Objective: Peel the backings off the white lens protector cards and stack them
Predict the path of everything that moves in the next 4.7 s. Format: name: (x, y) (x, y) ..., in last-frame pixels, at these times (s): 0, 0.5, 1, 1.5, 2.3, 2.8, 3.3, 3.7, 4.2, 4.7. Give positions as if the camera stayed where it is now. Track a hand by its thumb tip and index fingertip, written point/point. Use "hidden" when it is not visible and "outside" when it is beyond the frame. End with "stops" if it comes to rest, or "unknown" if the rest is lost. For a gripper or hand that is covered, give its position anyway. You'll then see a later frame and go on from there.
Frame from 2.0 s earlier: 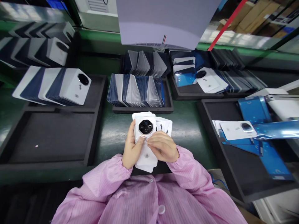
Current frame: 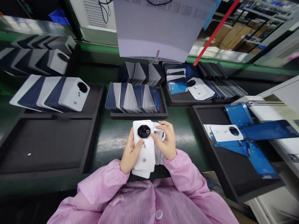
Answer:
white phone back cover: (144, 147) (147, 144) (148, 143) (145, 143) (144, 143) (144, 143) (144, 143) (149, 145) (156, 140) (158, 139)
white phone back cover: hidden hidden hidden hidden hidden hidden hidden (139, 144) (143, 143) (147, 146)
left hand: (143, 138)/(135, 125) (143, 140)/(136, 126) (145, 145)/(138, 129) (142, 137)/(137, 125) (143, 138)/(137, 124) (143, 137)/(139, 125) (143, 137)/(138, 125) (144, 139)/(139, 126) (139, 136)/(138, 130) (147, 144)/(145, 137)
right hand: (154, 133)/(156, 127) (152, 135)/(154, 137) (154, 134)/(155, 136) (148, 146)/(146, 148) (147, 148)/(145, 146) (149, 145)/(146, 145) (149, 145)/(146, 143) (154, 134)/(156, 124) (160, 128)/(162, 123) (153, 135)/(155, 133)

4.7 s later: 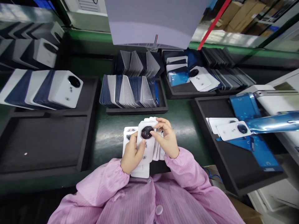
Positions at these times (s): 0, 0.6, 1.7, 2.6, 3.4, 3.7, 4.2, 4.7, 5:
white phone back cover: (145, 143) (142, 141) (142, 141) (170, 128) (154, 138) stops
white phone back cover: hidden hidden hidden (139, 138) (145, 142) (146, 142) (144, 143) stops
left hand: (145, 140)/(143, 133) (140, 135)/(139, 129) (140, 135)/(140, 129) (137, 134)/(134, 129) (145, 143)/(144, 137) (145, 143)/(144, 137) (142, 138)/(141, 134) stops
right hand: (151, 131)/(153, 129) (146, 145)/(143, 145) (146, 144)/(143, 145) (173, 122)/(184, 111) (152, 133)/(155, 132) (153, 132)/(156, 129) (149, 142)/(147, 146) (147, 146)/(143, 146) (147, 146)/(144, 146)

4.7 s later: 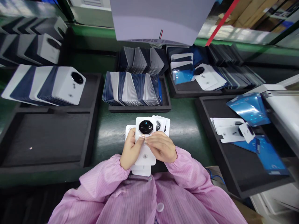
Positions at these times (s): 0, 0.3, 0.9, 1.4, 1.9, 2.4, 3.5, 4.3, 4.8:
white phone back cover: (145, 141) (145, 141) (145, 141) (147, 142) (156, 149) (156, 140) (156, 139) hidden hidden
white phone back cover: hidden hidden hidden hidden (136, 153) (141, 154) (143, 158) (158, 141) hidden
stack of white phone back covers: (163, 135) (163, 135) (163, 135) (163, 135) (163, 135) (163, 135) (163, 135) (163, 135) (151, 143)
left hand: (144, 134)/(143, 131) (144, 134)/(143, 131) (144, 135)/(142, 131) (145, 136)/(143, 132) (141, 157)/(139, 140) (138, 161)/(129, 141) (129, 160)/(128, 149) (136, 162)/(134, 150) (148, 143)/(145, 134)
right hand: (149, 145)/(146, 145) (150, 145)/(147, 145) (151, 144)/(147, 145) (155, 137)/(154, 132) (158, 138)/(158, 127) (150, 140)/(159, 126) (143, 167)/(140, 164) (164, 151)/(162, 158) (155, 165)/(153, 168)

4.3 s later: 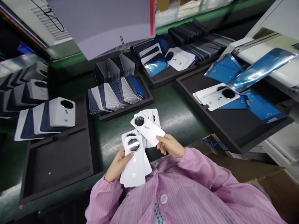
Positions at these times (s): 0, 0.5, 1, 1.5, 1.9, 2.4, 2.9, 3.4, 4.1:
stack of white phone back covers: (150, 124) (143, 134) (144, 131) (142, 130) (142, 129) (145, 130) (140, 131) (147, 133) (158, 131)
left hand: (134, 152)/(132, 145) (139, 134)/(137, 128) (138, 133)/(132, 124) (139, 129)/(137, 122) (139, 127)/(137, 120) (140, 127)/(136, 119) (141, 138)/(119, 119) (147, 142)/(139, 126) (153, 143)/(136, 120)
right hand: (155, 136)/(157, 143) (151, 150)/(152, 154) (158, 130)/(159, 121) (148, 130)/(147, 126) (147, 123)/(146, 122) (142, 129)/(144, 120) (148, 131)/(140, 126) (158, 139)/(151, 126) (166, 135)/(168, 125)

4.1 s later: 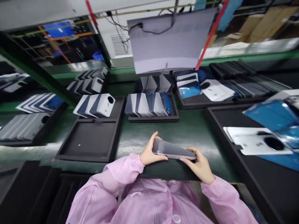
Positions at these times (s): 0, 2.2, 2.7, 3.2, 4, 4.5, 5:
stack of white phone back covers: (174, 151) (104, 102) (99, 99) (104, 102) (105, 103) (118, 107) hidden
left hand: (167, 160)/(157, 132) (100, 108)/(109, 109) (93, 107)/(90, 103) (102, 110)/(103, 104) (100, 111)/(100, 105) unknown

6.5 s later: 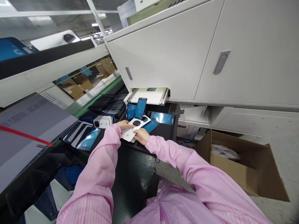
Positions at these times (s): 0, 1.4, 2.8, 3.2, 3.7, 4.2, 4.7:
bunch of white and blue phone covers: (134, 129) (123, 166) (99, 201) outside outside (73, 218) outside
right hand: (132, 131)/(131, 128) (118, 176)/(117, 166) (108, 167)/(105, 164) outside outside outside/(62, 216) outside

